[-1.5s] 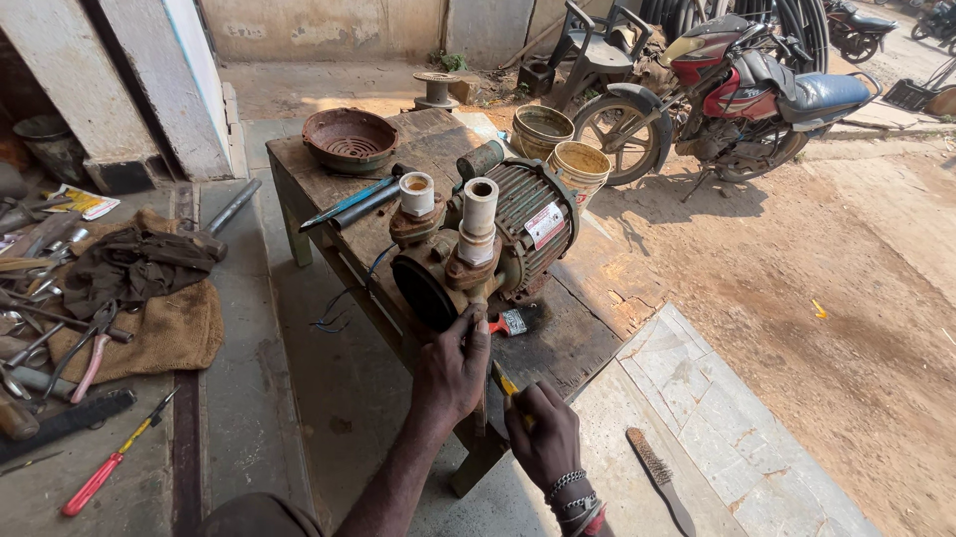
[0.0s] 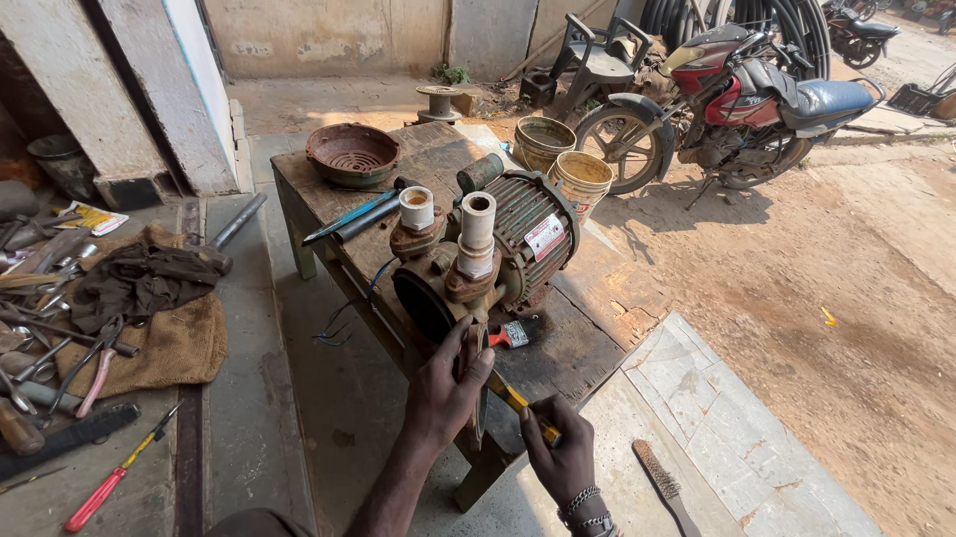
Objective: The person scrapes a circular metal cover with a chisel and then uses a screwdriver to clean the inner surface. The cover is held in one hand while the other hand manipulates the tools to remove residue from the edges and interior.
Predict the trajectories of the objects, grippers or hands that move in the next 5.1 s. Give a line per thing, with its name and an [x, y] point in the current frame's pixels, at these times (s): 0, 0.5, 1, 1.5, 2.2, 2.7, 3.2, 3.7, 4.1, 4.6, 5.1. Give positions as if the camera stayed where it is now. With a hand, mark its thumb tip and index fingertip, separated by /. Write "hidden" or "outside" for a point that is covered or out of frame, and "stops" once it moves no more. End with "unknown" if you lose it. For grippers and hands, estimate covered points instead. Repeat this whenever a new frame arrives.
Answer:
yellow chisel: [523, 407] [552, 416] [542, 398] [526, 399] [527, 397] [523, 396] [511, 396] [515, 396] [519, 396] [526, 399] [513, 401]
left hand: [490, 357]/[464, 317] [486, 380]/[481, 343] [495, 373]/[474, 324] [461, 359]/[476, 325] stops
right hand: [523, 408]/[533, 415] [556, 403]/[557, 413] [540, 407]/[538, 393] [521, 406]/[521, 399] [521, 401]/[523, 397] [522, 403]/[522, 399] [515, 402]/[517, 402] [519, 399]/[522, 405] [519, 400]/[522, 399] [524, 404]/[526, 406] [518, 411]/[523, 411]

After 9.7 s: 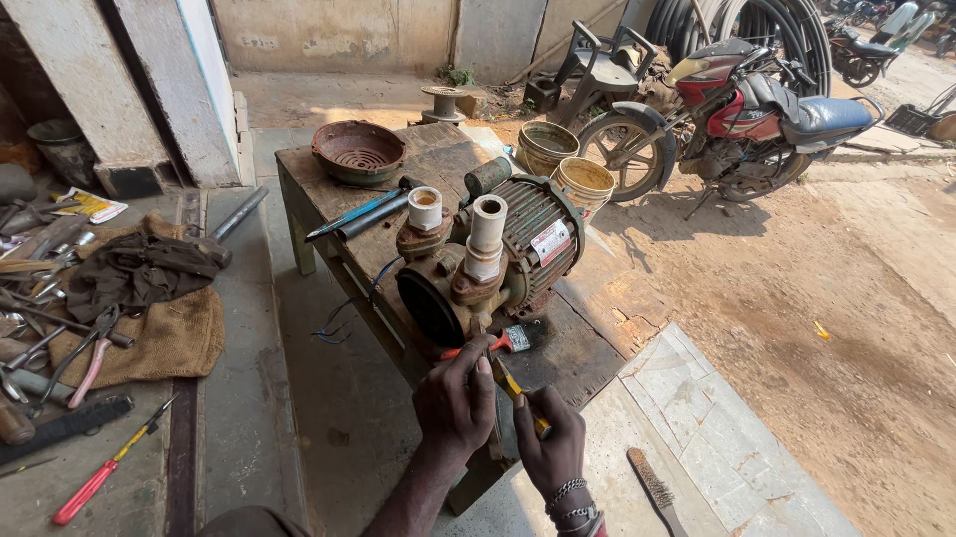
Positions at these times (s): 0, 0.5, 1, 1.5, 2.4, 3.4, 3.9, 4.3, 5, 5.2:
yellow chisel: [518, 397] [522, 400] [525, 401] [523, 404] [512, 391] [541, 412] [528, 414] [525, 412] [516, 402] [524, 410]
left hand: [483, 362]/[488, 337] [483, 362]/[490, 337] [483, 358]/[487, 333] [484, 359]/[488, 331] [487, 355]/[487, 328] [497, 376]/[486, 349] [483, 359]/[489, 341] stops
right hand: [526, 405]/[533, 412] [525, 410]/[534, 419] [526, 402]/[534, 415] [516, 410]/[526, 415] [514, 412]/[522, 409] [549, 410]/[541, 407] [528, 417]/[528, 414] [521, 421]/[524, 420] [515, 417]/[520, 418] [515, 415]/[522, 415]

